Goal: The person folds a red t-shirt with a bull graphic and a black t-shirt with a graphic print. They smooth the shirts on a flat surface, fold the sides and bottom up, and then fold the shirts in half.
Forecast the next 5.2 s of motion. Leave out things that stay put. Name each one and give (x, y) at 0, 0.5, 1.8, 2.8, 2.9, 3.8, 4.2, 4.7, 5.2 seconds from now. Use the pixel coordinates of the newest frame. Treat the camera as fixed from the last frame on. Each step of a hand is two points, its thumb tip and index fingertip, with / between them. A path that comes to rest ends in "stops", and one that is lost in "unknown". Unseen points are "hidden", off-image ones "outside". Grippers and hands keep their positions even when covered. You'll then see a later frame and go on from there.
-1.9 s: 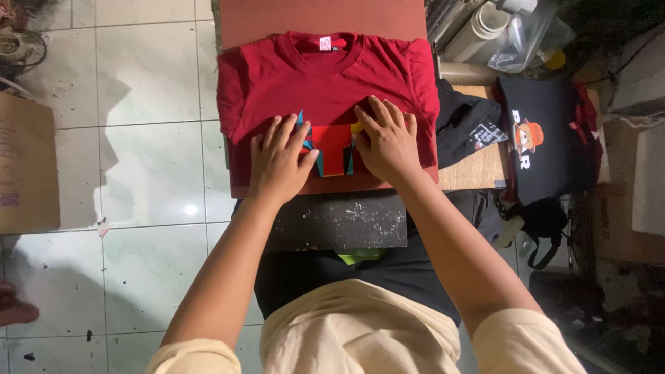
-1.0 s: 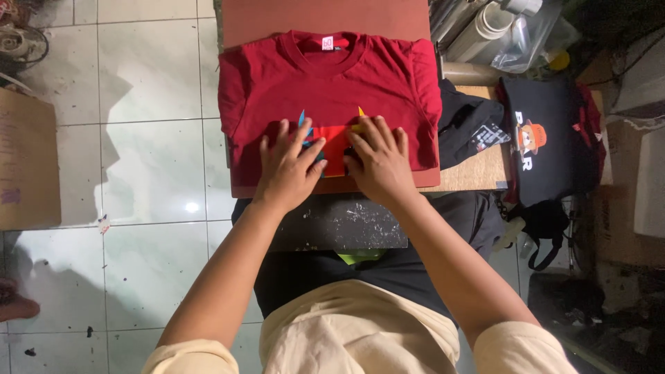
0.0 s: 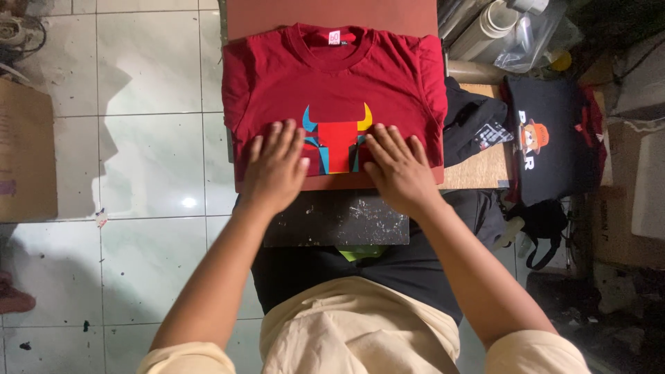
red t-shirt with bull graphic: (335, 102) (334, 102) (338, 122) (341, 147) (340, 147) (347, 149) (341, 147) (343, 147) (334, 148)
left hand: (306, 158)/(302, 131) (285, 176)/(278, 162) (140, 95)/(139, 103) (304, 122)/(292, 91) (304, 124)/(291, 92) (350, 147)/(345, 113) (314, 134)/(305, 102) (343, 150)/(346, 119) (311, 138)/(297, 108)
right hand: (364, 166)/(367, 138) (396, 165)/(400, 160) (494, 110)/(503, 99) (369, 119)/(379, 85) (372, 117)/(385, 84) (382, 117)/(398, 84) (360, 132)/(367, 95) (363, 132)/(373, 100) (377, 139)/(385, 110)

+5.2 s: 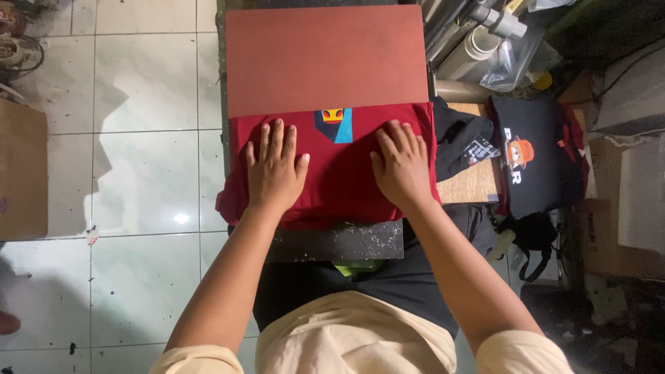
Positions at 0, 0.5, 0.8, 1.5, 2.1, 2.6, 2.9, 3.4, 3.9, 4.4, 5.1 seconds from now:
red t-shirt with bull graphic: (329, 166) (333, 166) (332, 165) (332, 164) (333, 164) (333, 164) (332, 164) (334, 165) (335, 170) (329, 154) (334, 100)
left hand: (307, 156)/(294, 128) (334, 156)/(329, 128) (319, 145)/(312, 118) (289, 151)/(284, 133) (291, 150)/(283, 145) (326, 158)/(321, 147) (282, 142)/(274, 134) (296, 144)/(286, 119) (262, 137)/(252, 131) (210, 98)/(203, 99) (248, 164)/(243, 161)
right hand: (371, 157)/(378, 130) (350, 151)/(350, 135) (358, 145)/(362, 124) (387, 148)/(395, 133) (383, 150)/(389, 141) (347, 154)/(352, 143) (384, 137)/(391, 129) (382, 141)/(389, 114) (408, 126)/(411, 118) (461, 102)/(462, 104) (426, 162)/(424, 154)

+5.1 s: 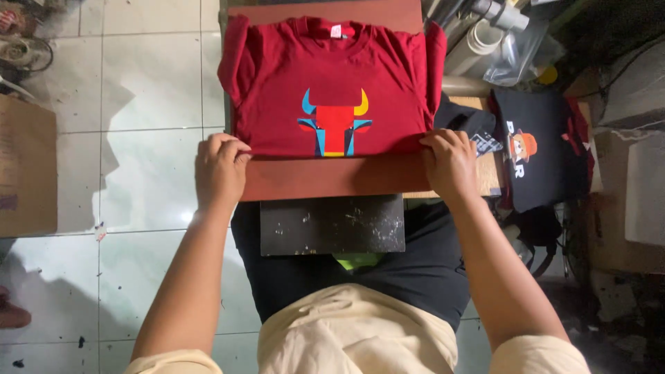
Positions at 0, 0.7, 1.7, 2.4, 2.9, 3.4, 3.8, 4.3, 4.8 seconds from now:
red t-shirt with bull graphic: (334, 91) (331, 113) stops
left hand: (249, 156)/(244, 152) (268, 188)/(248, 184) (318, 148)/(299, 113) (318, 155)/(305, 135) (298, 148)/(295, 142) (303, 158)/(297, 129) (317, 178)/(318, 150) (325, 177)/(331, 165) (333, 190)/(330, 177)
right hand: (426, 153)/(423, 144) (431, 177)/(425, 168) (357, 157)/(367, 124) (355, 156)/(364, 135) (364, 152)/(366, 137) (363, 156)/(374, 128) (353, 177)/(359, 144) (334, 188)/(338, 174) (347, 185)/(350, 175)

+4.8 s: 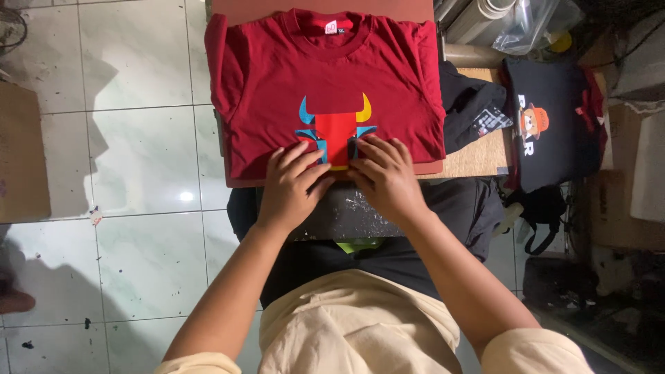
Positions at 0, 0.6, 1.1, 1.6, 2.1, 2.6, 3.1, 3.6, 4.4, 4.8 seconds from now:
red t-shirt with bull graphic: (329, 93) (329, 94) (330, 91) (332, 94) (329, 102) (331, 130) (332, 155) (329, 102) (326, 53) (326, 49)
left hand: (334, 179)/(331, 165) (330, 167)/(324, 160) (293, 134)/(284, 126) (262, 39)/(251, 9) (233, 71)/(229, 64) (244, 186)/(238, 179) (230, 174)/(236, 168) (201, 35)/(166, 30) (248, 120)/(234, 121) (219, 95)/(224, 100)
right hand: (348, 173)/(352, 163) (351, 162)/(350, 158) (380, 141)/(382, 136) (396, 39)/(397, 10) (418, 66)/(422, 45) (436, 181)/(439, 172) (437, 184)/(434, 175) (455, 24)/(456, 13) (425, 89)/(432, 88) (419, 76)/(423, 84)

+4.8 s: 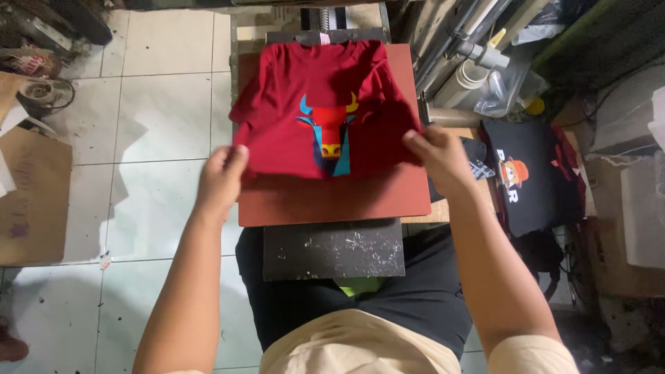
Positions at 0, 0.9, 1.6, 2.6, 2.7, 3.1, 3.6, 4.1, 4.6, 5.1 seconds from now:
red t-shirt with bull graphic: (328, 113) (326, 84) (331, 136) (335, 137) (335, 138) (332, 139) (333, 144) (330, 124) (327, 116) (330, 132)
left hand: (242, 147)/(245, 151) (151, 63)/(155, 43) (243, 177)/(249, 183) (246, 148)/(244, 161) (241, 150)/(242, 165) (245, 147)/(251, 157) (188, 133)/(195, 136) (190, 70)/(191, 84) (246, 145)/(242, 150) (248, 180)/(247, 188)
right hand: (404, 133)/(407, 140) (480, 75)/(486, 44) (415, 167)/(418, 164) (438, 138)/(441, 137) (433, 136)/(433, 134) (426, 132)/(426, 131) (484, 117)/(484, 110) (451, 68)/(453, 55) (406, 140)/(408, 135) (404, 162)/(409, 163)

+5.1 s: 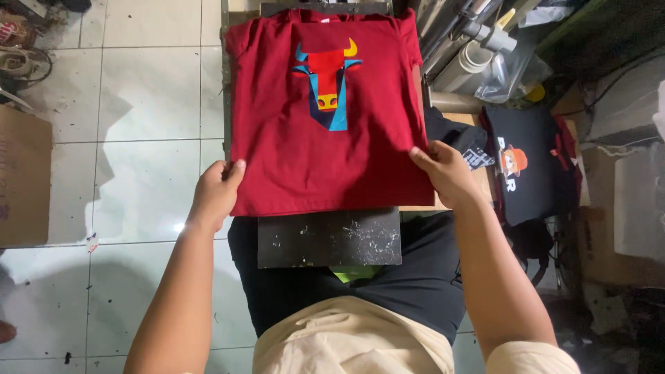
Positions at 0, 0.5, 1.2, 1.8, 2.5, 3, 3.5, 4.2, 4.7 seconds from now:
red t-shirt with bull graphic: (328, 113) (328, 116) (329, 121) (333, 115) (331, 108) (328, 102) (326, 61) (325, 68) (324, 46)
sliding heat press platen with red-brown pad: (327, 112) (327, 112) (327, 112) (327, 112) (327, 112) (328, 104) (326, 63) (325, 68) (324, 46)
left hand: (240, 163)/(239, 171) (236, 177)/(232, 195) (238, 190)/(233, 212) (330, 170)/(331, 143) (284, 212)/(275, 179) (285, 203)/(274, 171) (280, 155)/(269, 125) (319, 157)/(316, 131) (325, 140)/(314, 92)
right hand: (405, 148)/(410, 148) (417, 172)/(430, 170) (422, 181)/(436, 179) (338, 172)/(341, 141) (382, 207)/(386, 176) (377, 196)/(381, 170) (374, 153)/(378, 123) (341, 159)/(346, 129) (356, 134)/(354, 89)

